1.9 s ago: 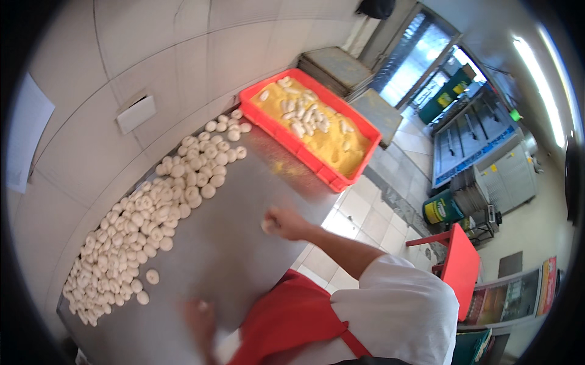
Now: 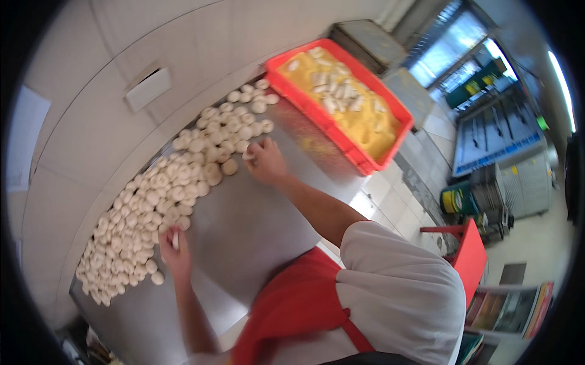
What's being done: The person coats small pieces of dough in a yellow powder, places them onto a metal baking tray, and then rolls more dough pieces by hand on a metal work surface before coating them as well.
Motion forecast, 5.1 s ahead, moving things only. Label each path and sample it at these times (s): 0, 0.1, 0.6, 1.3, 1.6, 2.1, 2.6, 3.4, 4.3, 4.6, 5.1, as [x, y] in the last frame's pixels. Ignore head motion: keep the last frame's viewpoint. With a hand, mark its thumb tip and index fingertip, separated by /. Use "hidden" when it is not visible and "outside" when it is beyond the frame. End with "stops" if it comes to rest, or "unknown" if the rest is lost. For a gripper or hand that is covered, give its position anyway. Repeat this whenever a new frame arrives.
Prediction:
small white dough piece: [175, 240] [205, 272] [223, 267] [250, 260] [330, 164] hidden hidden hidden hidden hidden hidden
small white dough piece: [248, 156] [275, 183] [283, 196] [294, 213] [334, 150] hidden hidden hidden hidden hidden hidden
small white dough piece: hidden hidden hidden hidden hidden [171, 236] [204, 242] [260, 247] hidden hidden hidden
small white dough piece: hidden hidden hidden hidden hidden [233, 179] [251, 197] [283, 227] hidden hidden hidden
small white dough piece: hidden hidden hidden hidden hidden hidden hidden hidden [202, 274] [217, 267] [241, 255]
small white dough piece: hidden hidden hidden hidden hidden hidden hidden hidden [264, 190] [268, 198] [276, 211]
left hand: [183, 233]/[178, 235] [212, 268]/[204, 270] [244, 238]/[229, 213] [252, 267]/[247, 257] [223, 204]/[208, 192] [178, 241]/[162, 230] [243, 267]/[223, 248] [259, 259]/[251, 248] [204, 275]/[196, 271] [252, 296]/[234, 279] [233, 225]/[207, 210]
right hand: [251, 163]/[252, 155] [278, 185]/[277, 177] [265, 197]/[272, 163] [296, 221]/[296, 213] [353, 150]/[333, 145] [235, 185]/[233, 172] [273, 226]/[278, 194] [284, 233]/[283, 225] [263, 185]/[262, 183] [299, 244]/[296, 224] [251, 183]/[261, 156]

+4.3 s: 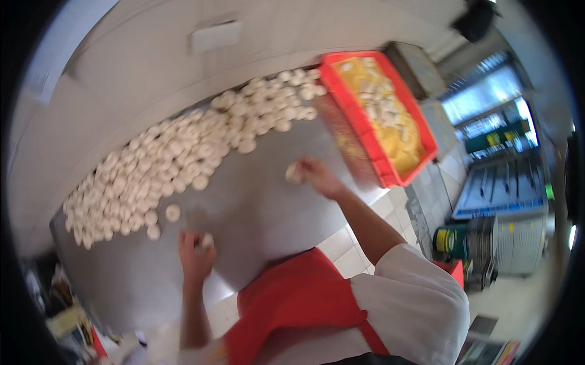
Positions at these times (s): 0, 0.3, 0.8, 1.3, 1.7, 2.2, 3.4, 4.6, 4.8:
small white dough piece: [207, 241] [224, 238] [252, 232] [280, 225] hidden hidden hidden hidden hidden
small white dough piece: [292, 173] [294, 182] [297, 197] [300, 210] hidden hidden hidden hidden hidden
small white dough piece: hidden hidden hidden hidden [198, 187] [214, 240] [255, 229] hidden hidden
small white dough piece: hidden hidden hidden hidden hidden [295, 179] [316, 208] hidden hidden
bunch of oblong dough pieces: [380, 105] [380, 105] [380, 105] [380, 105] [380, 105] [380, 105] [380, 105] [361, 103] [368, 103]
left hand: [207, 243]/[201, 237] [245, 276]/[233, 255] [250, 200]/[228, 178] [283, 236]/[270, 219] [206, 192]/[195, 179] [218, 243]/[211, 238] [255, 236]/[248, 233] [365, 95]/[341, 96] [373, 90]/[361, 86]
right hand: [294, 168]/[292, 167] [307, 236]/[310, 215] [279, 163]/[295, 141] [302, 213]/[292, 211] [315, 136]/[309, 133] [298, 183]/[296, 170] [320, 213]/[320, 209] [394, 100]/[382, 103] [390, 75]/[378, 77]

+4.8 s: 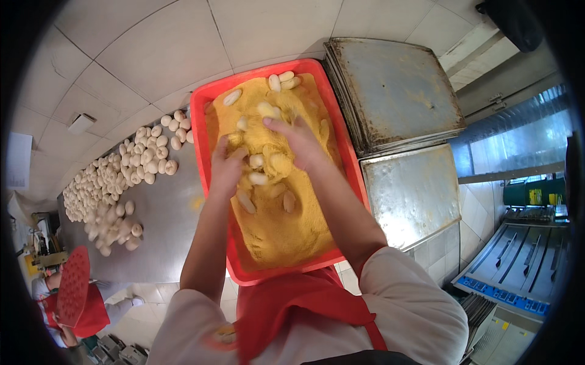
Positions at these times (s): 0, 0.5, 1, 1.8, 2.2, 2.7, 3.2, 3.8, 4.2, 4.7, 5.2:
small white dough piece: hidden hidden hidden hidden hidden hidden hidden [149, 225] [147, 237] [145, 252] [144, 267]
small white dough piece: hidden hidden hidden hidden hidden hidden hidden [169, 203] [170, 217] [173, 235] [177, 253]
bunch of oblong dough pieces: [262, 153] [257, 153] [263, 160] [271, 163] [277, 175] [271, 202] [276, 192] stops
left hand: [243, 143]/[239, 133] [238, 129]/[236, 130] [238, 123]/[234, 126] [266, 165]/[259, 147] [275, 201]/[264, 172] [254, 192]/[239, 175] [281, 212]/[256, 184] [143, 230]/[134, 227] [144, 282]/[138, 270] [138, 241]/[123, 228] [146, 275]/[145, 264]
right hand: [271, 116]/[284, 112] [252, 123]/[264, 116] [268, 123]/[267, 109] [279, 168]/[294, 149] [282, 199]/[280, 179] [283, 184]/[299, 145] [384, 168]/[340, 128] [158, 211]/[159, 202] [192, 282]/[190, 262] [152, 221]/[162, 196] [169, 263]/[176, 257]

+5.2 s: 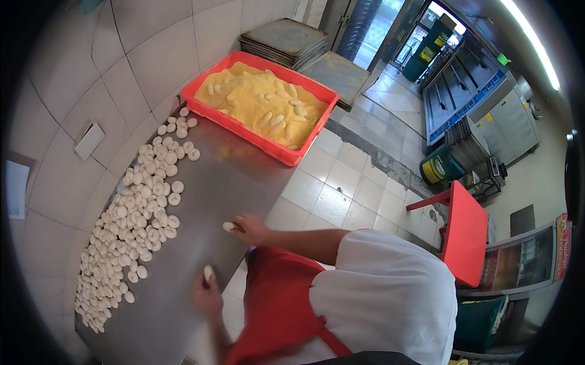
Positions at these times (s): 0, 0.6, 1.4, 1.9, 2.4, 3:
small white dough piece: [208, 274] [243, 97] stops
small white dough piece: [230, 226] [248, 87] stops
small white dough piece: hidden [174, 243] [185, 295] hidden hidden [223, 275]
small white dough piece: hidden [179, 194] [225, 211] hidden hidden [219, 252]
left hand: [216, 278]/[207, 269] [178, 250]/[170, 239] [191, 293]/[185, 291] [211, 284]/[188, 267] [198, 266]/[173, 258] [214, 269]/[204, 260]
right hand: [232, 232]/[232, 226] [182, 201]/[184, 192] [228, 216]/[224, 206] [226, 237]/[223, 208] [201, 209]/[203, 183] [218, 245]/[213, 252]

